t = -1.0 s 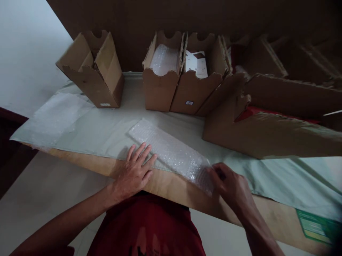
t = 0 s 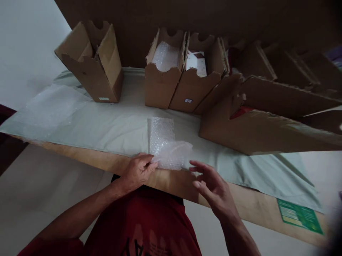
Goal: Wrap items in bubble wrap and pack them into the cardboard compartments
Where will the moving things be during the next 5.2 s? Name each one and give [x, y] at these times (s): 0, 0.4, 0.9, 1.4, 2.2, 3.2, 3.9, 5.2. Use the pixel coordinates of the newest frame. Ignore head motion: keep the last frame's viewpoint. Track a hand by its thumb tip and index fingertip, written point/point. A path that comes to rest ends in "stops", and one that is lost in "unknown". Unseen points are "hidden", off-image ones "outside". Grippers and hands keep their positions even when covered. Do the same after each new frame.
clear bubble wrap sheet: [167, 146] [163, 141] [162, 140] [163, 147] [162, 139] hidden [237, 115] [228, 134]
cardboard bin with red snack packets: [267, 119] [267, 119] [267, 119] [267, 119] [267, 119] [267, 119] [271, 131] [267, 143]
left hand: [154, 162]/[156, 165] [153, 154]/[153, 138] [154, 156]/[157, 147] [154, 158]/[157, 155] [146, 148]/[141, 141] [261, 120]/[282, 110] [246, 140]/[259, 141] [234, 152]/[228, 133]
right hand: [191, 178]/[192, 164] [171, 150]/[173, 137] [174, 165]/[167, 158] [171, 158]/[168, 150] [168, 146]/[162, 143] unknown

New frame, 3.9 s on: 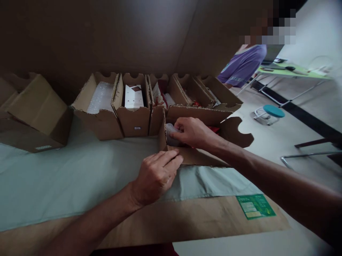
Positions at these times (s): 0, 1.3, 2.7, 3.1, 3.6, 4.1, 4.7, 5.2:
clear bubble wrap sheet: [172, 134] [168, 154] outside [29, 198] [49, 154] hidden hidden hidden
cardboard bin with red snack packets: [203, 139] [205, 149] [24, 183] [36, 168] [46, 139] [67, 113] [52, 118] [52, 118]
cardboard bin with red and white snack packets: [32, 114] [32, 114] [32, 114] [32, 114] [32, 114] [32, 114] [22, 112] outside
left hand: [174, 162]/[184, 159] [167, 177]/[165, 155] [38, 249]/outside [61, 230]/[15, 224] [77, 183]/[43, 170] [93, 147]/[72, 131] [11, 120]/[10, 112] outside
right hand: [174, 131]/[177, 133] [219, 169]/[219, 164] [48, 160]/[59, 132] [57, 151]/[61, 127] [85, 159]/[88, 146] [96, 168]/[89, 158] [98, 169]/[93, 163] [97, 167]/[91, 165]

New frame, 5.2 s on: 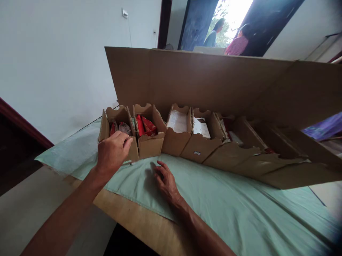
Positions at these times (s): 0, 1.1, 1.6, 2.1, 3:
cardboard bin with red snack packets: [149, 132] [145, 129] [153, 123] stops
cardboard bin with red and white snack packets: [118, 134] [114, 147] [114, 147] [113, 145] [179, 171]
left hand: [129, 137]/[128, 141] [135, 134]/[134, 134] [144, 124]/[141, 121] [141, 121]/[141, 112] outside/[183, 224]
right hand: [156, 175]/[152, 171] [146, 164]/[143, 153] [149, 163]/[148, 151] [149, 163]/[146, 155] [222, 178]/[199, 167]

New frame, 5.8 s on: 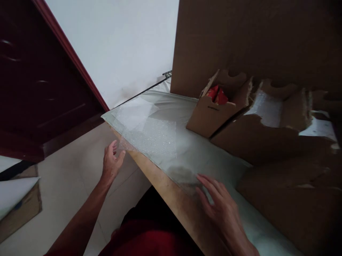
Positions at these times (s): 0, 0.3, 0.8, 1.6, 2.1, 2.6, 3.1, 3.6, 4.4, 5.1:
clear bubble wrap sheet: [150, 139] [146, 138] [192, 184] [202, 182] [198, 176] [195, 175] [203, 189] [209, 193] [204, 190] [209, 181]
left hand: [123, 150]/[117, 140] [122, 147]/[120, 141] [144, 177]/[153, 167] [164, 164]/[161, 166] [165, 161]/[163, 159] [162, 160]/[160, 154] [179, 151]/[183, 149] [196, 177]/[206, 174] [191, 191]/[202, 186] [174, 200]/[193, 197]
right hand: [200, 190]/[195, 179] [171, 152]/[168, 153] [234, 225]/[223, 220] [233, 221]/[237, 205] [231, 208]/[234, 198] [228, 202]/[222, 190] [211, 226]/[206, 226] [198, 225]/[190, 221] [198, 231]/[194, 219] [210, 203]/[202, 204]

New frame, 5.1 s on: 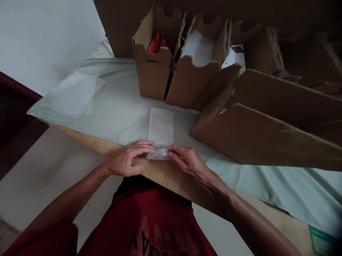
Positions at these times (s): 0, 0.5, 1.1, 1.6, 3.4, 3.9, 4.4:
cardboard bin with red and white snack packets: [267, 121] [267, 121] [267, 121] [267, 121] [305, 128] [306, 130] [337, 128]
clear bubble wrap sheet: [161, 135] [161, 134] [158, 135] [159, 138] hidden [302, 121] [297, 132]
left hand: [142, 164]/[156, 154] [150, 147]/[152, 135] [156, 158]/[156, 145] [149, 144]/[152, 137] [272, 137]/[313, 123] [254, 146]/[279, 150] [242, 140]/[293, 120]
right hand: [169, 152]/[165, 156] [169, 149]/[168, 134] [168, 154]/[160, 154] [172, 146]/[172, 138] unknown

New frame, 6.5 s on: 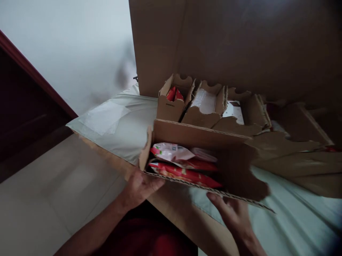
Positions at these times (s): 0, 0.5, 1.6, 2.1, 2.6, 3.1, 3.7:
cardboard bin with red and white snack packets: [198, 162] [144, 140] [149, 97] stops
clear bubble wrap sheet: [204, 154] [158, 134] hidden hidden hidden hidden hidden
left hand: [159, 178]/[156, 159] [127, 162]/[127, 152] [158, 128]/[147, 113] [155, 128]/[148, 114] [116, 119]/[117, 117] [92, 105]/[94, 107] [116, 124]/[114, 122]
right hand: [207, 190]/[208, 188] [162, 157]/[164, 142] [149, 141]/[145, 133] [149, 140]/[145, 134] [149, 141]/[145, 139] stops

